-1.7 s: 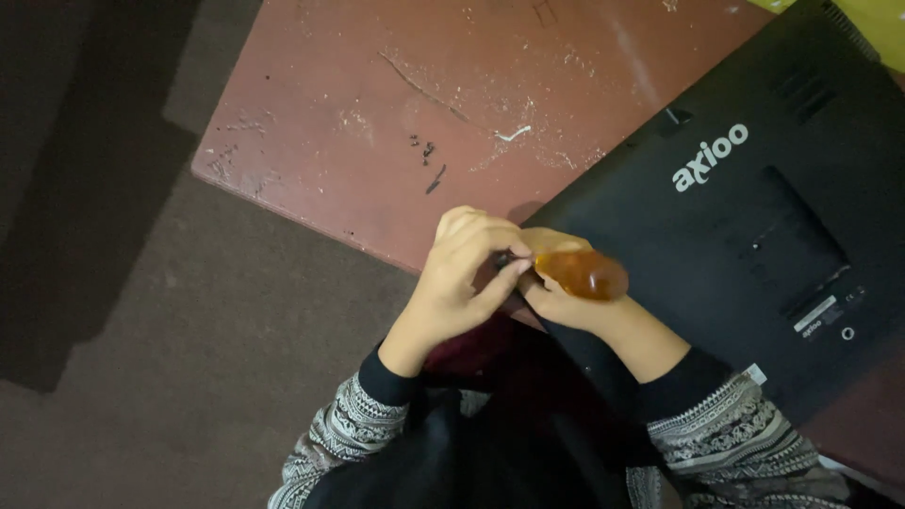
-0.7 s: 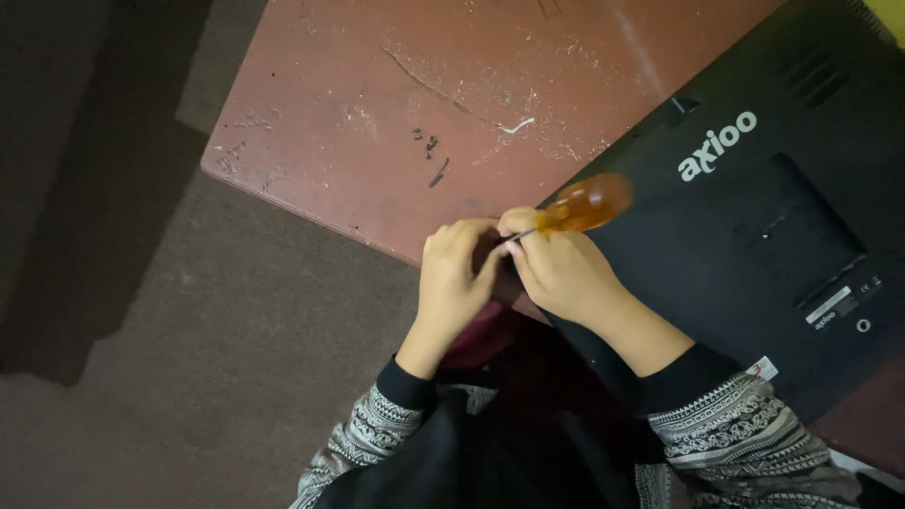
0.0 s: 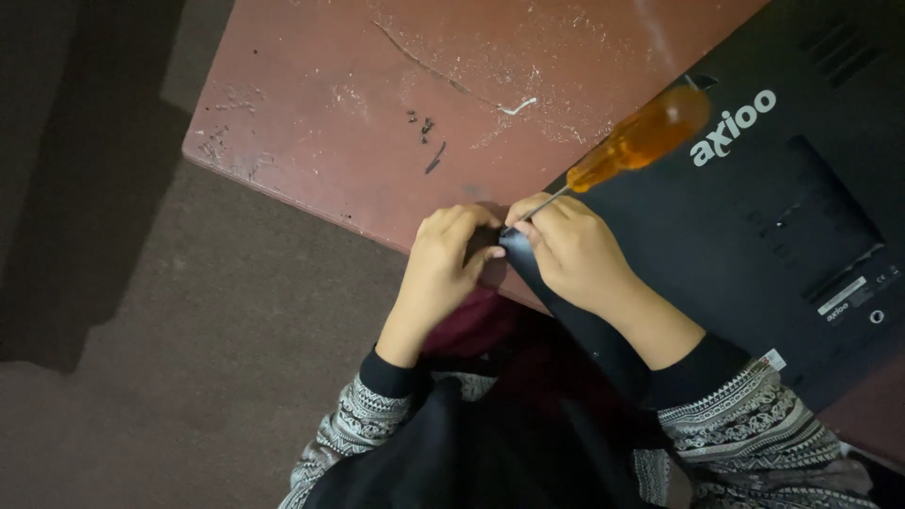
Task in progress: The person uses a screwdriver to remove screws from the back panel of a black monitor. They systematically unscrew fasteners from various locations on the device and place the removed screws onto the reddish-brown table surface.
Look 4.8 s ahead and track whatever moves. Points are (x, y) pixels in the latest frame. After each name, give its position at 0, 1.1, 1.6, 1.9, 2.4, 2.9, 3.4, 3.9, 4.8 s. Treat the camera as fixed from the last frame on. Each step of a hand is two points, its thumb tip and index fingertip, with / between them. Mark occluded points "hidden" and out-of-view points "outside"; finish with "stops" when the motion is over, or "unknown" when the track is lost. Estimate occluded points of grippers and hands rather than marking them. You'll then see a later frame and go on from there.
screwdriver with amber handle: (601, 167) (698, 176) (834, 395) (883, 474) (837, 443) (786, 409) (728, 370) (690, 384) (645, 326)
black Axioo monitor: (771, 212) (771, 212) (771, 212) (769, 235) (719, 230) (722, 216) (708, 208) (723, 223) (723, 223)
left hand: (502, 255)/(496, 228) (412, 125)/(411, 116) (417, 145)/(432, 116) (641, 179)/(643, 118) (599, 369)/(550, 290) (604, 446)/(611, 371) (600, 445)/(608, 373) (556, 361)/(544, 355) (727, 445)/(768, 320)
right hand: (520, 224)/(513, 225) (548, 189)/(535, 193) (803, 287)/(811, 290) (830, 406)/(841, 407) outside (826, 254)/(854, 235) (604, 300)/(583, 305) (603, 303)/(580, 308) (569, 303)/(580, 315)

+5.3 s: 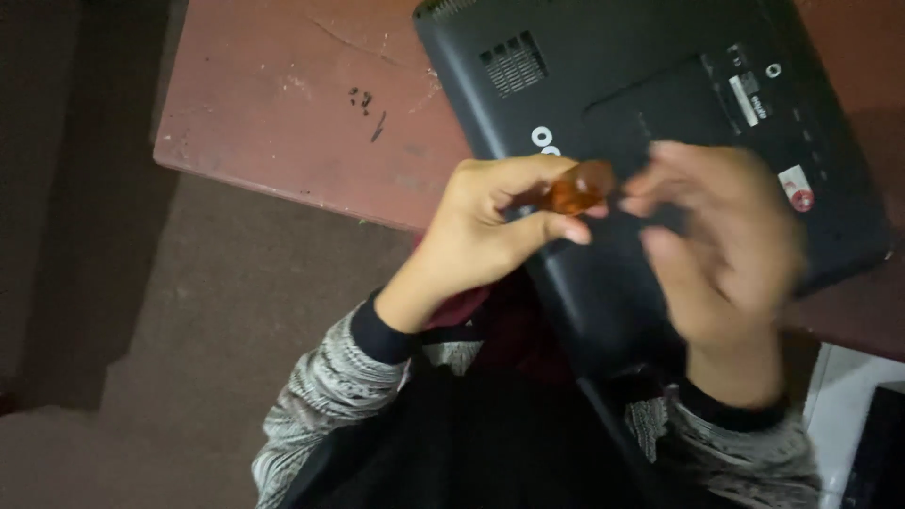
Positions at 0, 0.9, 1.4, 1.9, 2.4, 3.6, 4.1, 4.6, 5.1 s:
screwdriver with amber handle: (571, 191) (558, 232) (567, 199) (612, 241) (571, 208) (567, 209) (542, 180) (566, 236) (596, 223)
left hand: (594, 241)/(598, 191) (563, 234)/(550, 225) (466, 200)/(482, 169) (357, 213)/(358, 202) (355, 216)/(356, 205) (533, 217)/(530, 227) (542, 220)/(515, 227) (528, 236)/(528, 229) (539, 243)/(532, 225)
right hand: (651, 221)/(663, 150) (586, 273)/(542, 227) (636, 234)/(595, 248) (637, 287)/(632, 233) (587, 245)/(608, 211) (578, 241)/(542, 192) (552, 221)/(529, 215) (525, 227)/(518, 242) (527, 222)/(534, 228)

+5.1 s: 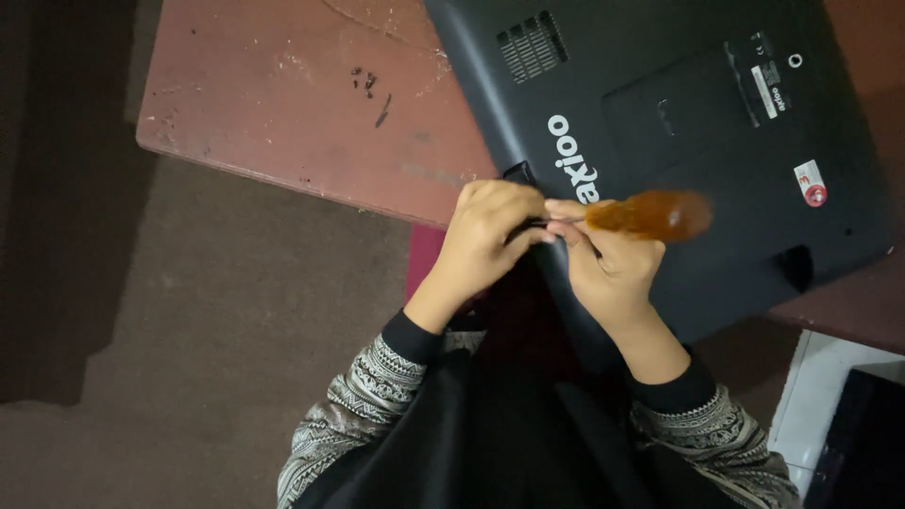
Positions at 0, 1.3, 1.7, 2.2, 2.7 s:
screwdriver with amber handle: (619, 218) (720, 203) (752, 209) (721, 196) (723, 159)
left hand: (554, 236)/(548, 217) (532, 240)/(519, 215) (413, 145)/(412, 140) (345, 96)/(350, 79) (346, 98)/(337, 73)
right hand: (547, 216)/(554, 222) (590, 208)/(582, 212) (636, 199)/(627, 199) (633, 193)/(637, 197) (647, 190)/(649, 195)

